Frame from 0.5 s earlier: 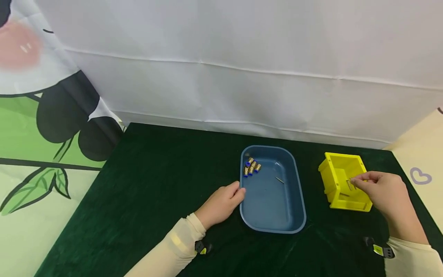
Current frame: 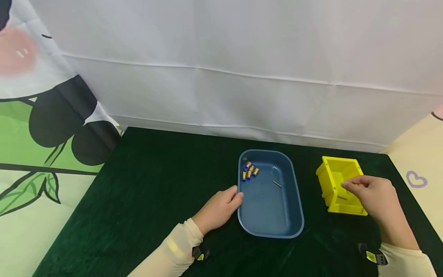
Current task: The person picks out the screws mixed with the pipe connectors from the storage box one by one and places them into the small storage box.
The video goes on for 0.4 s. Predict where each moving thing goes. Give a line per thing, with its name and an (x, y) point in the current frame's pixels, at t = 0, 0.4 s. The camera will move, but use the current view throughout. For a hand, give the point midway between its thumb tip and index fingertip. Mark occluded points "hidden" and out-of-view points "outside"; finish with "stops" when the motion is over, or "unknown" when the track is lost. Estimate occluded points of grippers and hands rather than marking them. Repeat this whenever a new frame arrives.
right hand: (337, 183) (295, 177)

